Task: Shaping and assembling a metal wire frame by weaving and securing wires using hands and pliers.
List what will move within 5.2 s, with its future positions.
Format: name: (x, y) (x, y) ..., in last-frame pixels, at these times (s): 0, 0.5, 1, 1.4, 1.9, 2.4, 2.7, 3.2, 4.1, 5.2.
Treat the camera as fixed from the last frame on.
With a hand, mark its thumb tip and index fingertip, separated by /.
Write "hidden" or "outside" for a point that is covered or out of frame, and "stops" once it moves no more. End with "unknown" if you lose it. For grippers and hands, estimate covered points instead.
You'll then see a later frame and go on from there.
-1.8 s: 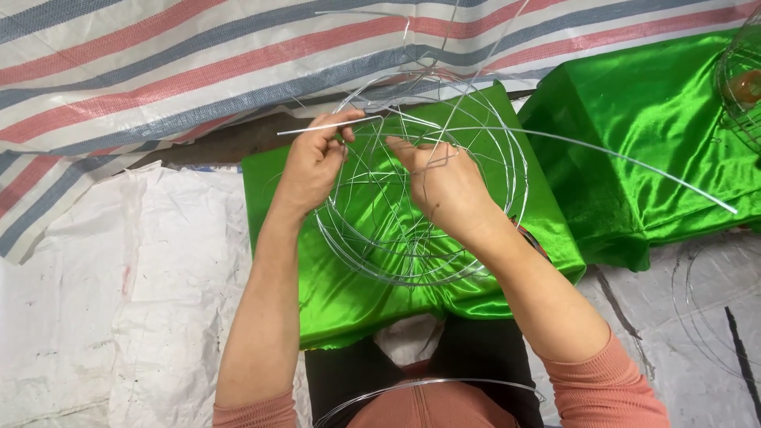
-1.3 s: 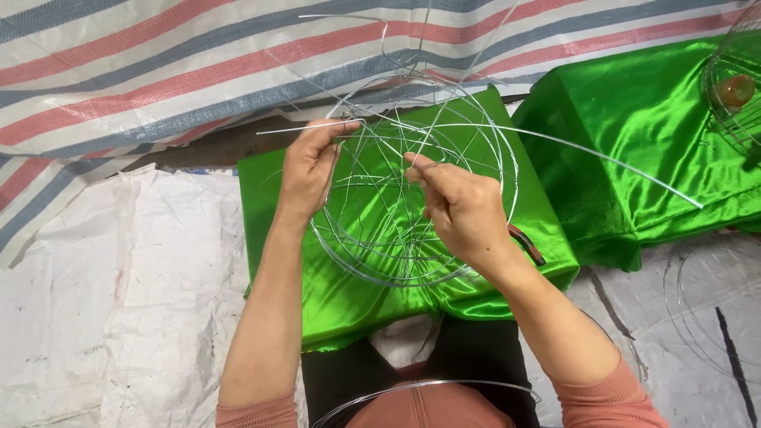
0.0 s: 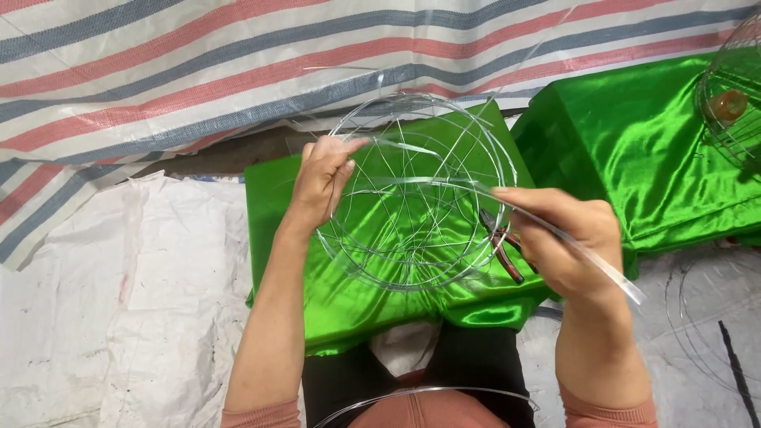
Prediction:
round silver wire frame: (416, 190) (429, 184) (416, 188) (414, 175) (407, 172) (402, 171) (403, 172) (406, 173) (403, 180) (415, 186)
left hand: (355, 161)/(366, 141) (331, 210)/(339, 191) (450, 273)/(461, 238) (428, 250)/(443, 224) (434, 245)/(441, 223) (432, 237)/(441, 230) (430, 239)/(440, 236) (434, 240)/(449, 232) (460, 265)/(460, 244) (466, 289)/(470, 279)
right hand: (508, 217)/(505, 192) (603, 223)/(605, 195) (501, 214)/(490, 175) (539, 224)/(544, 198) (551, 255)/(568, 240) (513, 226)/(495, 217) (446, 196)/(437, 205) (406, 197)/(419, 214) (384, 173)/(392, 193) (467, 250)/(468, 223)

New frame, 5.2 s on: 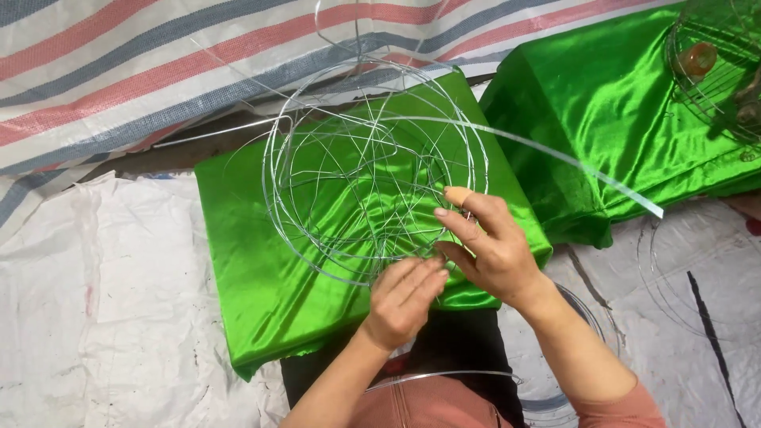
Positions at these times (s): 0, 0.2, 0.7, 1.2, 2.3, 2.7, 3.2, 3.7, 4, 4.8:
round silver wire frame: (376, 174) (369, 173) (369, 172) (365, 179) (365, 178) (361, 183) (354, 183) (350, 180) (350, 176) (354, 174)
left hand: (440, 278)/(443, 268) (437, 294)/(441, 285) (410, 312)/(425, 303) (396, 293)/(411, 288) (370, 321)/(387, 314) (394, 374)/(411, 373) (438, 348)/(450, 328) (380, 256)/(386, 233) (369, 254)/(380, 217) (370, 254)/(377, 245)
right hand: (438, 237)/(435, 210) (437, 231)/(437, 207) (450, 218)/(399, 214) (421, 227)/(370, 238) (407, 215)/(365, 214) (417, 212)/(414, 216) (420, 196)/(406, 184) (452, 223)/(431, 225) (408, 335)/(405, 317) (424, 325)/(432, 320)

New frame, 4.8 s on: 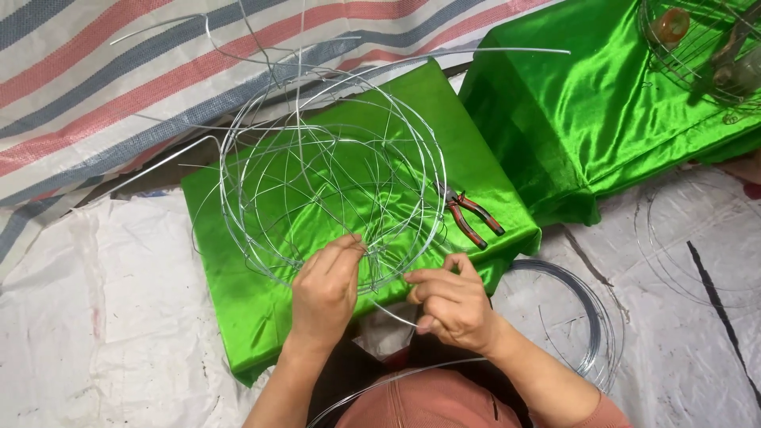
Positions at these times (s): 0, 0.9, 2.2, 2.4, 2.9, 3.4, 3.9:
round silver wire frame: (333, 178) (334, 173) (335, 175) (326, 169) (319, 163) (310, 159) (313, 159)
left hand: (356, 257)/(361, 247) (376, 255)/(373, 253) (410, 273)/(413, 245) (404, 254)/(408, 239) (392, 246)/(394, 222) (400, 237)/(398, 236) (407, 239)/(398, 234)
right hand: (411, 323)/(422, 317) (464, 253)/(459, 275) (456, 239)/(454, 220) (436, 228)/(435, 212) (414, 249)/(410, 236) (395, 260)/(388, 252) (392, 259)/(388, 262)

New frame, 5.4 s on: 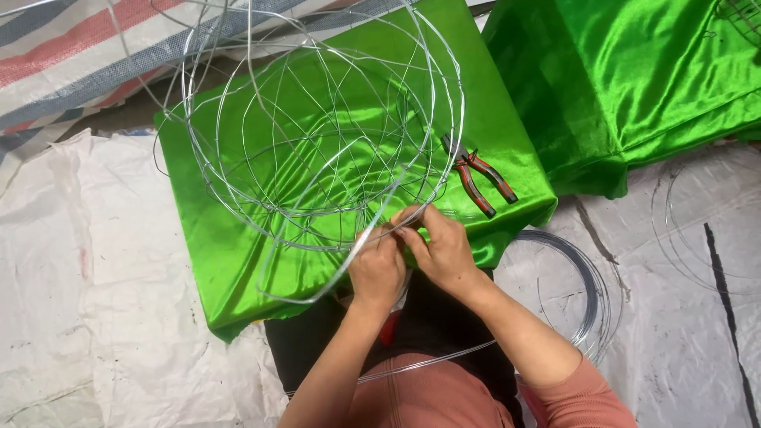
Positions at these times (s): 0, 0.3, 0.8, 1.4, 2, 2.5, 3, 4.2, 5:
round silver wire frame: (321, 125) (320, 131) (325, 124) (303, 126) (306, 119) (315, 123) stops
left hand: (392, 239)/(394, 237) (399, 235)/(404, 243) (407, 245)/(413, 227) (397, 214)/(394, 191) (397, 212)/(403, 191) (422, 207)/(411, 178) (409, 212)/(415, 191) (399, 208)/(413, 193) (402, 208)/(410, 187)
right hand: (396, 229)/(398, 216) (412, 224)/(406, 213) (431, 216)/(424, 202) (396, 218)/(392, 191) (396, 216)/(389, 205) (388, 225)/(397, 206) (384, 231)/(390, 211) (420, 200)/(418, 199) (436, 206)/(424, 206)

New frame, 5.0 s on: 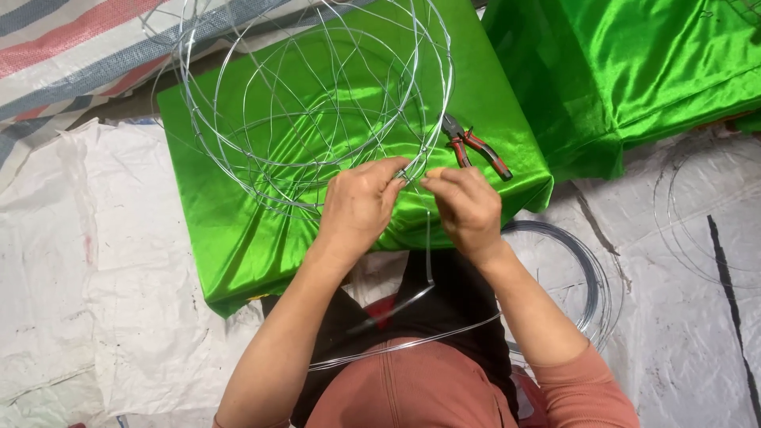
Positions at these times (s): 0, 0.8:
round silver wire frame: (316, 97) (330, 109)
left hand: (399, 182)/(407, 162) (396, 205)/(405, 196)

